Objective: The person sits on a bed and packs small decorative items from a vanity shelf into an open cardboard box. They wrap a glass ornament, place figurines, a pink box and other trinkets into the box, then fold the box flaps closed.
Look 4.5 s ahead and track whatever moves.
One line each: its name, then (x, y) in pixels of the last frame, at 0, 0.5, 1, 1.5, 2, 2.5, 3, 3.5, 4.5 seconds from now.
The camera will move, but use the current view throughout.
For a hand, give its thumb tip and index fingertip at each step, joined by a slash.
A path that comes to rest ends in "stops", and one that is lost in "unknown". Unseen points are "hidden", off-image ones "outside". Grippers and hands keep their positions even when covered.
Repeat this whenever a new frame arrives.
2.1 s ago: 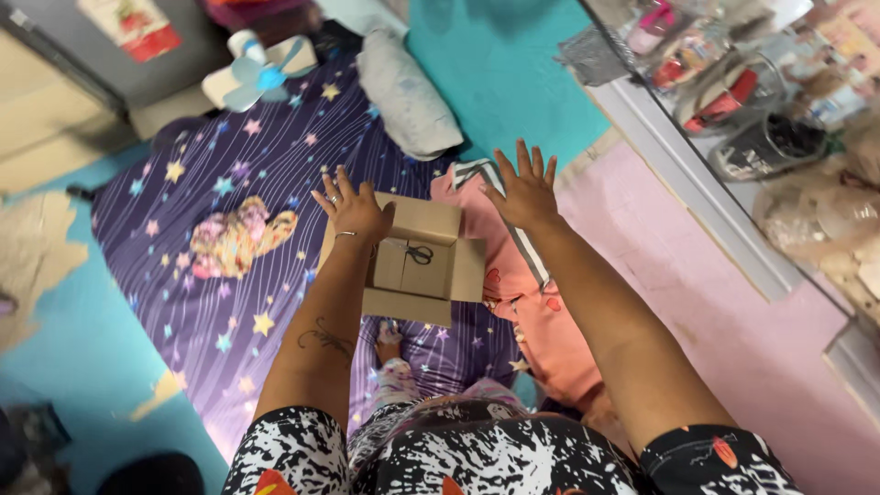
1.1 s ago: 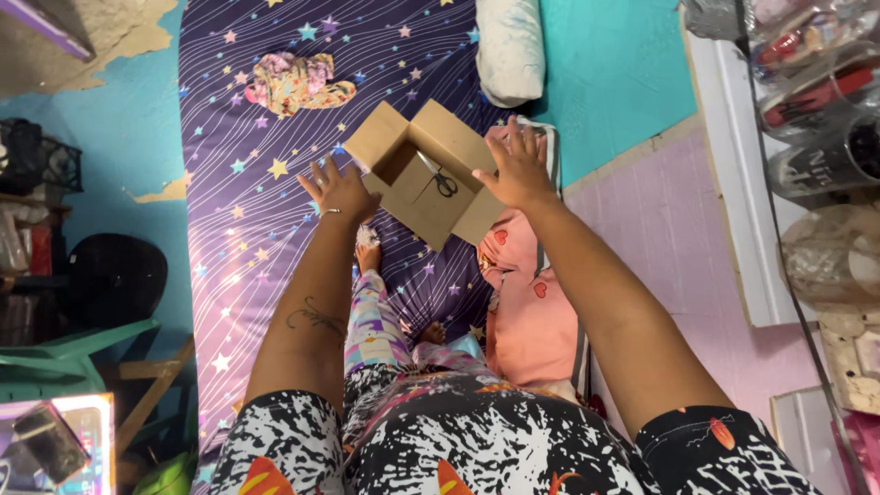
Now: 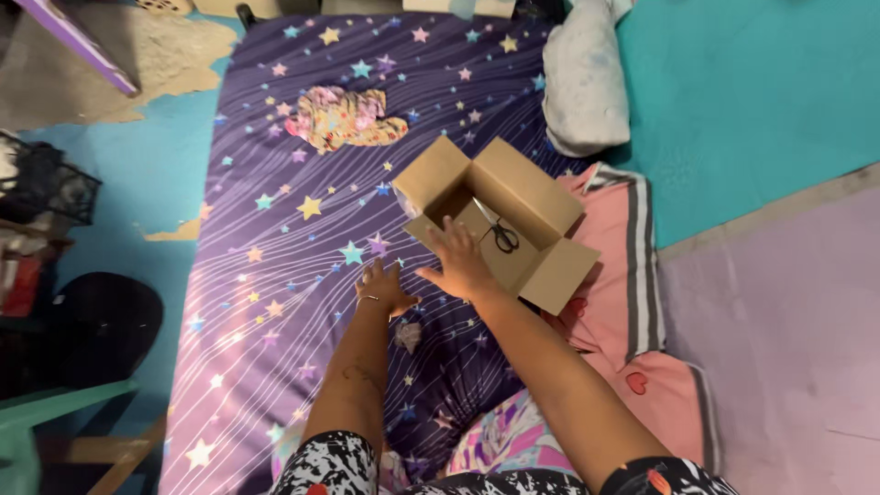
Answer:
cellophane-wrapped trinket with blue ribbon: (408, 334) (409, 325) (410, 316) (411, 309) (418, 255) (525, 145) outside outside outside
left hand: (422, 302)/(398, 260) (438, 342)/(423, 307) (414, 345)/(414, 320) (418, 290)/(410, 299) (401, 234)/(407, 245) (492, 155)/(489, 154) (674, 21)/(660, 30) outside outside
right hand: (417, 271)/(428, 223) (408, 297)/(412, 260) (439, 315)/(428, 300) (418, 333)/(421, 304) (421, 257)/(426, 253) (525, 168)/(530, 171) (753, 15)/(740, 20) outside outside

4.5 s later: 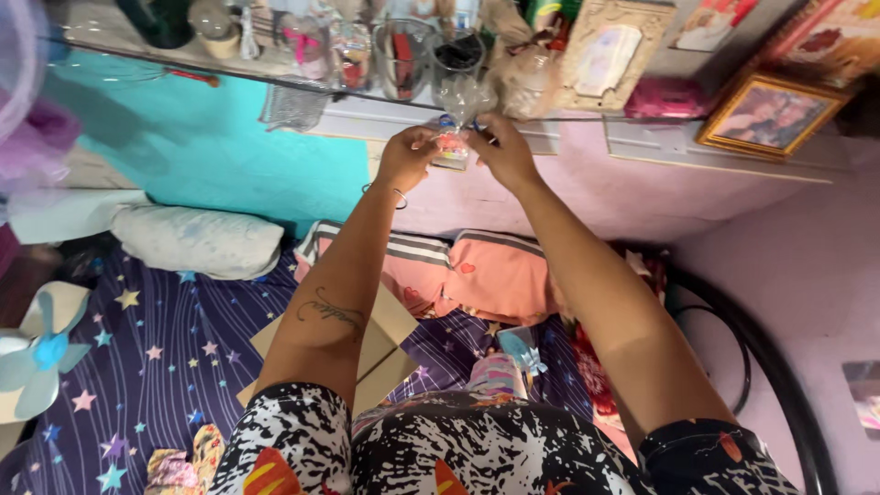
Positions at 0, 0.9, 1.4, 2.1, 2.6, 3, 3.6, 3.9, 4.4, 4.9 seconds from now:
cellophane-wrapped trinket with blue ribbon: (452, 140) (470, 146) (484, 143) (562, 95) (551, 98) (550, 97) (542, 106) (543, 96) (556, 83) (554, 83)
left hand: (439, 141)/(439, 142) (456, 135)/(453, 139) (466, 145)/(463, 144) (507, 142)/(510, 120) (519, 140)/(514, 122) (531, 124)/(514, 122) (519, 141)/(515, 114) (518, 143)/(517, 115) (542, 100)/(537, 89) (546, 96)/(536, 65)
right hand: (465, 133)/(472, 126) (520, 96)/(527, 91) (503, 124)/(509, 105) (585, 88)/(577, 84) (570, 88)/(566, 88) (569, 83)/(564, 78) (553, 97)/(551, 90) (543, 98)/(544, 87) (622, 76)/(640, 74) (620, 96)/(628, 92)

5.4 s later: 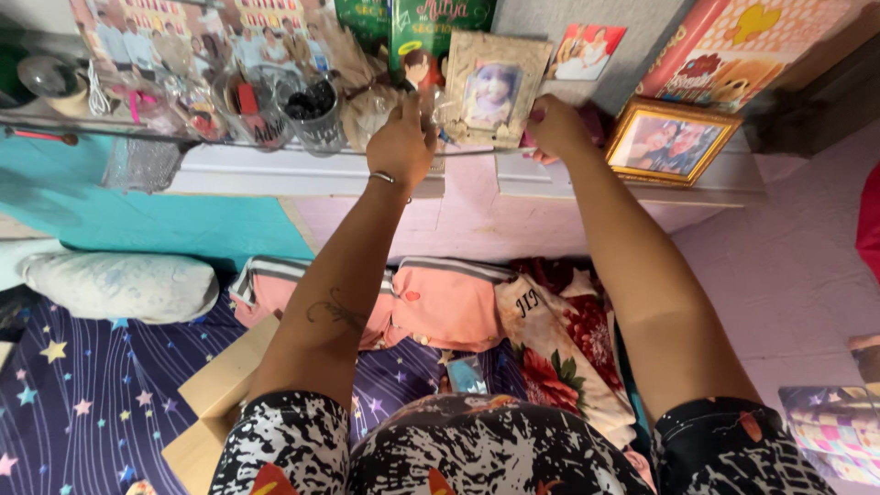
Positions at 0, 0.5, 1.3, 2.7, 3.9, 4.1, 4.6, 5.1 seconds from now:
left hand: (433, 128)/(416, 95) (382, 143)/(368, 154) (269, 118)/(252, 109) (192, 126)/(157, 103) (157, 172)/(150, 166) (170, 172)/(150, 156) (173, 181)/(122, 151) (221, 189)/(213, 157)
right hand: (523, 123)/(531, 118) (456, 142)/(470, 145) (323, 123)/(327, 110) (227, 99)/(232, 85) (173, 84)/(160, 57) (179, 123)/(175, 116) (222, 187)/(209, 171) (257, 142)/(264, 141)

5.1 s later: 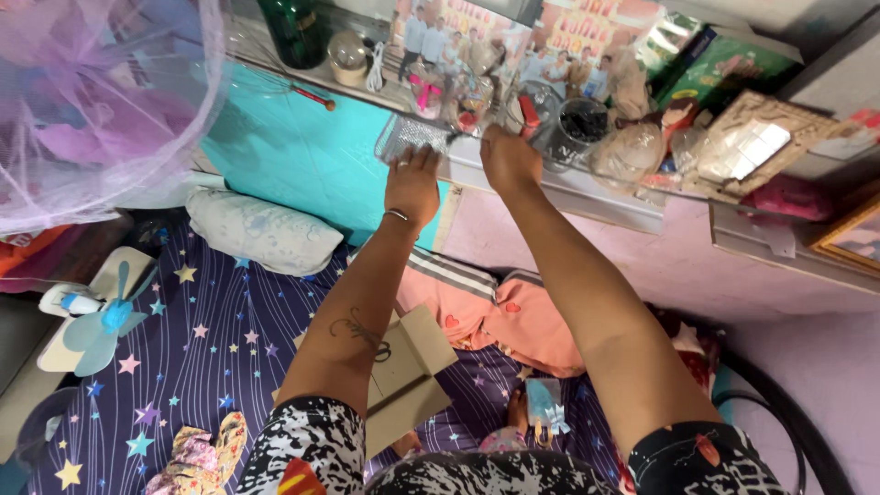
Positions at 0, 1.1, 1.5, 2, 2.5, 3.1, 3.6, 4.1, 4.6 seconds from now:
grey mesh pouch: (413, 140) (419, 154) (448, 158) (450, 150) stops
left hand: (434, 177)/(436, 147) (403, 137)/(389, 143) (424, 140)/(414, 144) (409, 143)/(385, 130) (375, 232)/(331, 212) (384, 364)/(321, 370) (391, 426)/(333, 447) (401, 431)/(344, 452) (418, 397)/(358, 404)
right hand: (487, 143)/(490, 144) (490, 145)/(492, 145) (491, 146)/(492, 145) (489, 165)/(488, 145) (407, 230)/(405, 183) (422, 328)/(395, 287) (447, 345)/(418, 305) (448, 365)/(417, 322) (417, 369)/(384, 325)

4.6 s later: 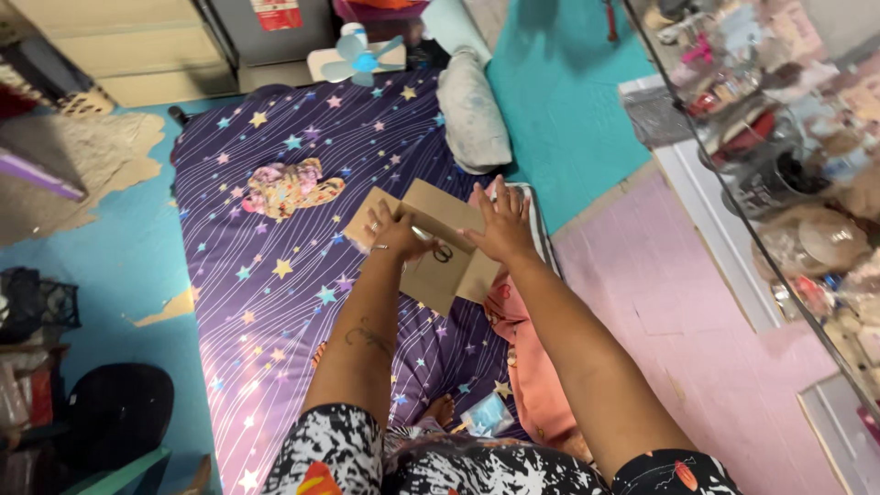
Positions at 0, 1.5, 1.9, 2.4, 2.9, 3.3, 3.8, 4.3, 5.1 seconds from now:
black-handled scissors: (436, 247) (436, 247) (436, 247) (436, 247) (436, 247) (436, 247) (430, 248) (435, 248) (427, 268)
left hand: (442, 248)/(410, 213) (369, 181)/(348, 153) (384, 184)/(369, 159) (382, 192)/(376, 165) (362, 208)/(365, 178) (387, 222)/(386, 193) (395, 248)/(390, 220) (387, 242)/(386, 220) (385, 240)/(384, 226)
right hand: (462, 234)/(479, 184) (390, 189)/(403, 161) (407, 197)/(425, 171) (425, 219)/(451, 190) (433, 241)/(456, 214) (438, 238)/(454, 218) (429, 242)/(437, 243) (434, 256)/(434, 249) (432, 276)/(433, 269)

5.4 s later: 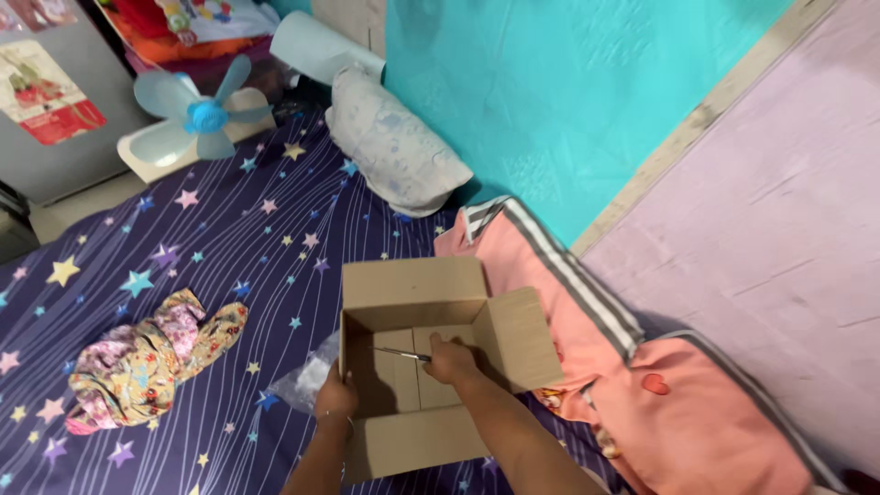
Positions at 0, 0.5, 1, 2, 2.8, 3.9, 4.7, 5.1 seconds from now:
open cardboard box: (424, 366) (487, 350) (710, 428) outside outside (649, 270) (527, 149) (508, 187)
black-handled scissors: (418, 357) (502, 293) outside outside outside hidden hidden hidden
left hand: (351, 362)/(337, 343) (371, 330)/(365, 306) (537, 299)/(532, 268) (809, 363)/(785, 326) (722, 317)/(701, 284) (433, 214)/(421, 217) (197, 174)/(265, 190) (225, 158)/(297, 186)
right hand: (427, 365)/(435, 346) (493, 303)/(508, 297) (822, 288)/(834, 272) outside outside outside/(821, 324) (801, 218)/(695, 265) (773, 224)/(676, 269)

